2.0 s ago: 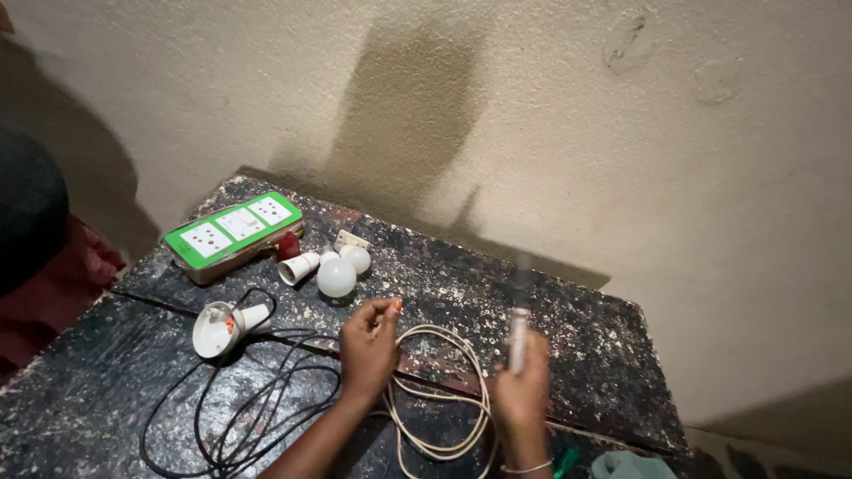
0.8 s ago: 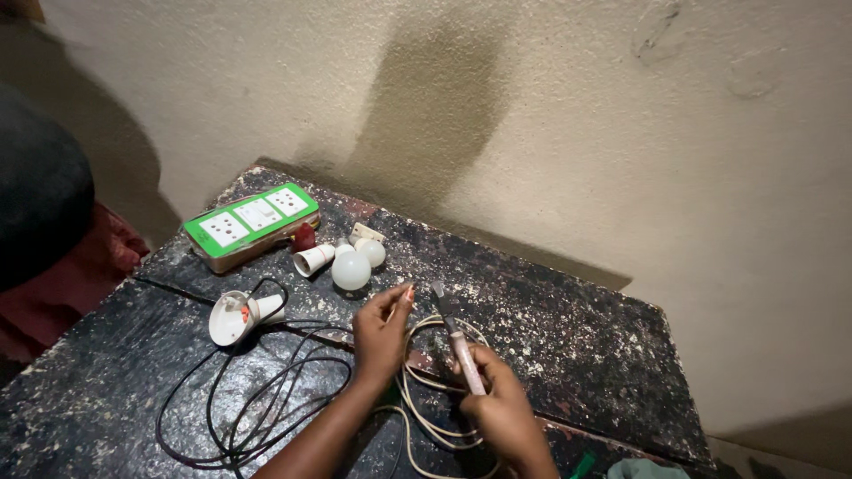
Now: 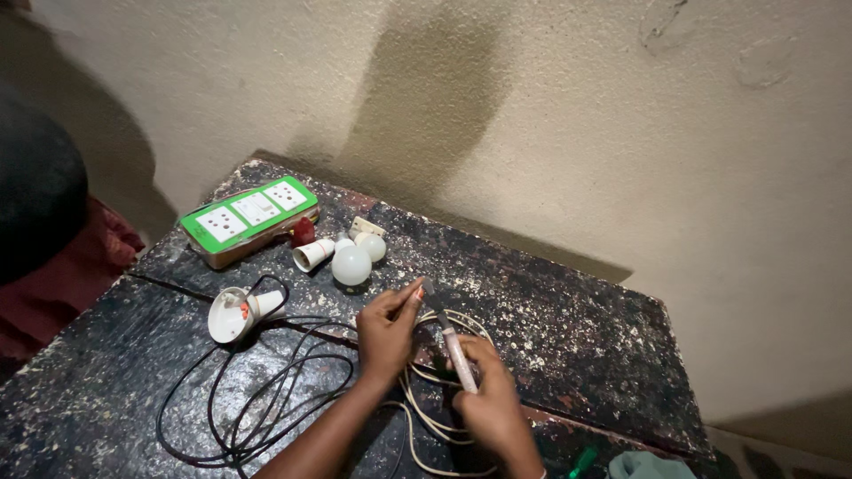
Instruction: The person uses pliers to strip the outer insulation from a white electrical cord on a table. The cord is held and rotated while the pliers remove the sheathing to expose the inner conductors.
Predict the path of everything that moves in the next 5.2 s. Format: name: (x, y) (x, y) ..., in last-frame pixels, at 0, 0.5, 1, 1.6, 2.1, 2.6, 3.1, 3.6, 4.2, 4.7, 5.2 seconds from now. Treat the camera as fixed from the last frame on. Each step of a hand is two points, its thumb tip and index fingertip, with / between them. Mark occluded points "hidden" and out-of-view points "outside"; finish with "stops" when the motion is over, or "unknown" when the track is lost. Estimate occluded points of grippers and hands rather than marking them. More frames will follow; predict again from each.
pliers with pale pink handles: (449, 334) (447, 335) (448, 334) (434, 336) (432, 339) (455, 323) (496, 314) (469, 326) (457, 334) (453, 335) (447, 338)
coiled white electrical cord: (439, 383) (439, 384) (436, 383) (422, 384) (481, 389) (440, 388) (449, 388) (450, 387) (447, 389) (443, 390) (433, 386)
left hand: (418, 298)/(418, 279) (412, 293)/(414, 282) (413, 295)/(418, 287) (409, 296)/(415, 290) (415, 305)/(419, 297) (415, 309)/(420, 297) (417, 298)/(415, 290) (412, 290)/(413, 281) (414, 294)/(415, 280) (414, 296)/(416, 280) (409, 297)/(412, 296)
right hand: (465, 402)/(449, 358) (476, 387)/(457, 351) (474, 389)/(455, 355) (449, 389)/(434, 350) (436, 389)/(426, 358) (448, 382)/(445, 350) (491, 377)/(489, 311) (479, 390)/(464, 333) (483, 385)/(460, 344) (484, 381)/(463, 340) (466, 381)/(460, 345)

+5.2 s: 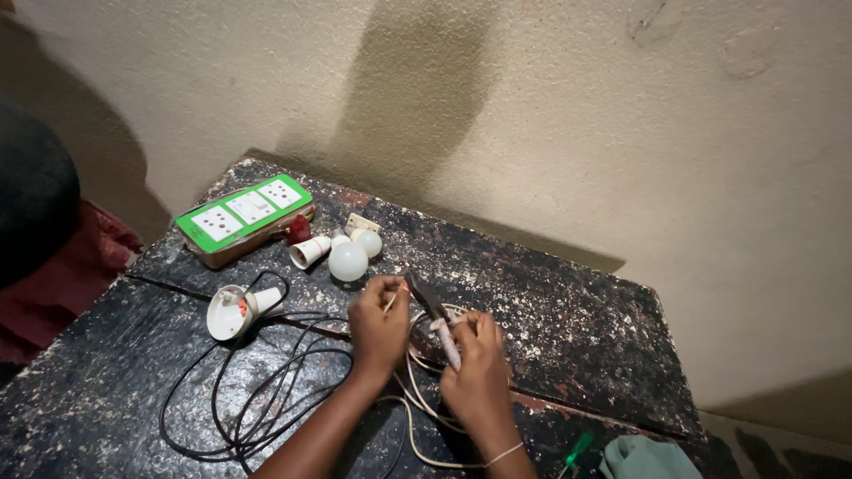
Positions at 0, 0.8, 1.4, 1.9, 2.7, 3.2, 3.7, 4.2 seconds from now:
pliers with pale pink handles: (441, 325) (492, 308) (524, 309) (530, 326) (545, 340) stops
coiled white electrical cord: (429, 373) (454, 381) (463, 389) (466, 391) (462, 392) (460, 389) (461, 391) (466, 396)
left hand: (403, 286)/(405, 285) (438, 316)/(453, 301) (424, 298)/(426, 290) (444, 308)/(447, 298) (452, 318)/(453, 308) (456, 323)/(457, 311) (456, 326)/(455, 313) (464, 333)/(466, 321)
right hand: (461, 366)/(454, 331) (488, 335)/(477, 321) (523, 348)/(530, 322) (517, 345)/(538, 339) (475, 322)/(470, 307) (473, 327)/(467, 319) stops

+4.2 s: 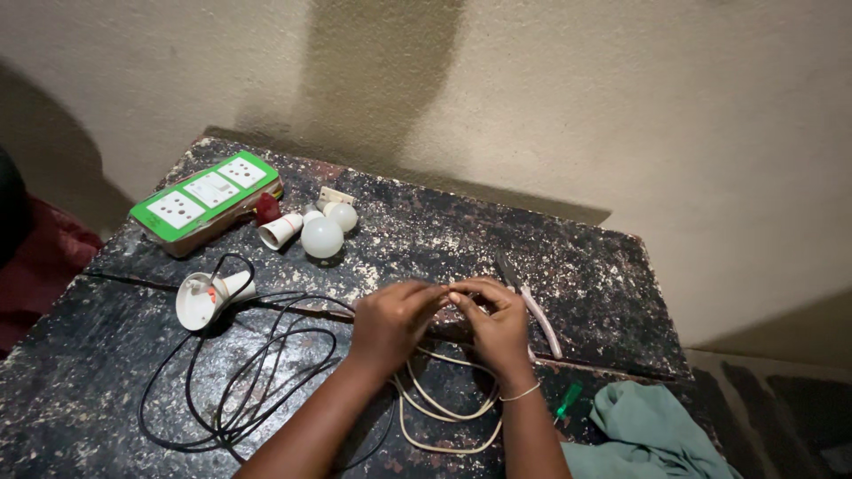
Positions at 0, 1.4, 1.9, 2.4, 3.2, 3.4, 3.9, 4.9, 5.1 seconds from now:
pliers with pale pink handles: (523, 303) (523, 303) (523, 303) (523, 303) (516, 296) (516, 297) (526, 260) (439, 307) (439, 307)
coiled white electrical cord: (449, 365) (450, 381) (451, 380) (448, 385) (451, 387) (452, 386) (444, 378) (428, 369) (431, 368)
left hand: (442, 302)/(443, 289) (442, 301)/(448, 291) (430, 306)/(442, 292) (441, 304)/(443, 295) (435, 298)/(437, 289) (433, 295)/(435, 286) (408, 269)/(410, 260) (396, 260)/(397, 249) (399, 262)/(399, 249)
right hand: (453, 298)/(451, 287) (468, 287)/(452, 285) (461, 309)/(456, 299) (464, 307)/(457, 290) (502, 315)/(523, 305) (507, 317)/(525, 310) (515, 283)/(524, 272) (461, 357)/(443, 331) (460, 357)/(444, 331)

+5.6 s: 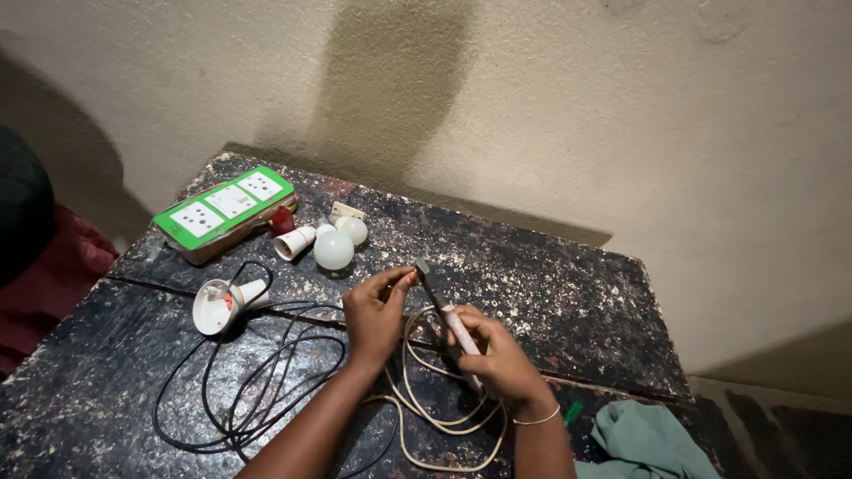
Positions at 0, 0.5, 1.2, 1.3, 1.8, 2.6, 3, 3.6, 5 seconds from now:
pliers with pale pink handles: (449, 317) (449, 317) (453, 315) (456, 313) (462, 323) (455, 330) (467, 299) (442, 321) (455, 330)
left hand: (410, 280)/(412, 273) (410, 280)/(412, 272) (412, 283)/(414, 271) (410, 285)/(413, 274) (412, 300)/(421, 279) (408, 283)/(414, 269) (398, 275)/(401, 266) (401, 276)/(406, 264) (410, 300)/(426, 284)
right hand: (461, 365)/(451, 345) (460, 361)/(456, 345) (465, 360)/(453, 333) (464, 356)/(459, 335) (447, 358)/(470, 342) (444, 367)/(446, 346) (474, 363)/(463, 294) (473, 386)/(434, 327) (481, 340)/(450, 308)

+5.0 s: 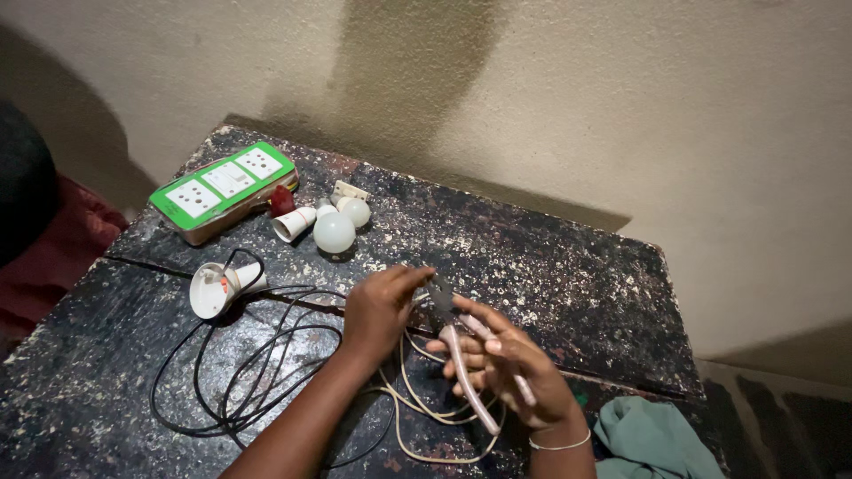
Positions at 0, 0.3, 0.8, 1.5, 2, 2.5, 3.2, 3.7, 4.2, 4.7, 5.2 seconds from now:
pliers with pale pink handles: (458, 327) (459, 327) (462, 322) (481, 310) (497, 310) (482, 314) (473, 305) (440, 322) (442, 322) (443, 321) (449, 318)
left hand: (415, 289)/(432, 273) (417, 291)/(432, 271) (411, 279)/(431, 267) (405, 267)/(417, 260) (419, 282)/(420, 269) (420, 280)/(420, 276) (407, 269)/(408, 264) (399, 266)/(402, 258) (403, 272)/(412, 262) (411, 273)/(419, 258) (406, 278)/(417, 259)
right hand: (486, 339)/(456, 301) (483, 364)/(451, 301) (515, 333)/(464, 318) (521, 345)/(501, 316) (490, 340)/(526, 280) (493, 354)/(471, 302) (487, 365)/(471, 291) (467, 384)/(435, 324) (460, 378)/(438, 327) (460, 376)/(439, 327) (459, 370)/(450, 331)

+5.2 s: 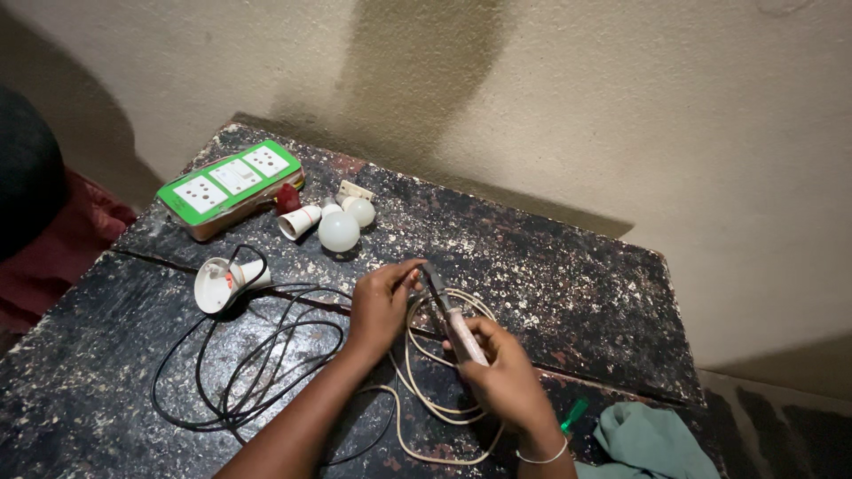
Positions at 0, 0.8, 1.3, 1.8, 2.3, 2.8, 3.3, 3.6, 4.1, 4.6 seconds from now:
pliers with pale pink handles: (453, 318) (480, 340) (459, 329) (468, 305) (474, 305) (467, 310) (454, 320) (449, 315) (434, 310) (435, 295)
coiled white electrical cord: (438, 366) (440, 366) (441, 367) (441, 367) (438, 364) (435, 364) (430, 363) (434, 362) (420, 361) (428, 361)
left hand: (411, 277)/(422, 259) (435, 289)/(443, 274) (425, 287)/(432, 283) (413, 267)/(418, 268) (414, 282)/(415, 242) (408, 259)/(413, 260) (402, 256)/(412, 257) (398, 252)/(412, 252) (405, 260)/(416, 245) (400, 254)/(405, 243)
right hand: (462, 369)/(453, 331) (494, 355)/(478, 341) (463, 381)/(489, 313) (497, 348)/(499, 304) (497, 343)/(490, 317) (503, 353)/(487, 327) (491, 347)/(460, 322) (486, 316)/(441, 322) (455, 324)/(413, 337) (425, 355)/(450, 296)

